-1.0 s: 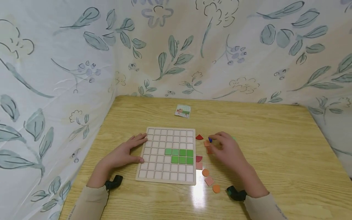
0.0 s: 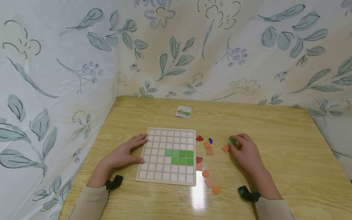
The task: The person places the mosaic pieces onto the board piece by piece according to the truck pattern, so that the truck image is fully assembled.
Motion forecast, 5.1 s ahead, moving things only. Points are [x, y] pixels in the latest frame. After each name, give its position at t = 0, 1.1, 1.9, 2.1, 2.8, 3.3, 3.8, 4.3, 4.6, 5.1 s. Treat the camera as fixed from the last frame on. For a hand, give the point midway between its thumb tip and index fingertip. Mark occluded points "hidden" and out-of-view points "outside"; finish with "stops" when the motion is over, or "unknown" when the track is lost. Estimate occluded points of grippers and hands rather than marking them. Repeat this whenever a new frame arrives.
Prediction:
light green square tile: [232, 141] [229, 142] [212, 144] [207, 145] [181, 149] [170, 156] [167, 159] stops
right hand: [231, 141] [230, 142] [213, 147] [208, 147] [182, 151] [171, 158] [168, 161] [167, 162] [167, 161] [169, 159]

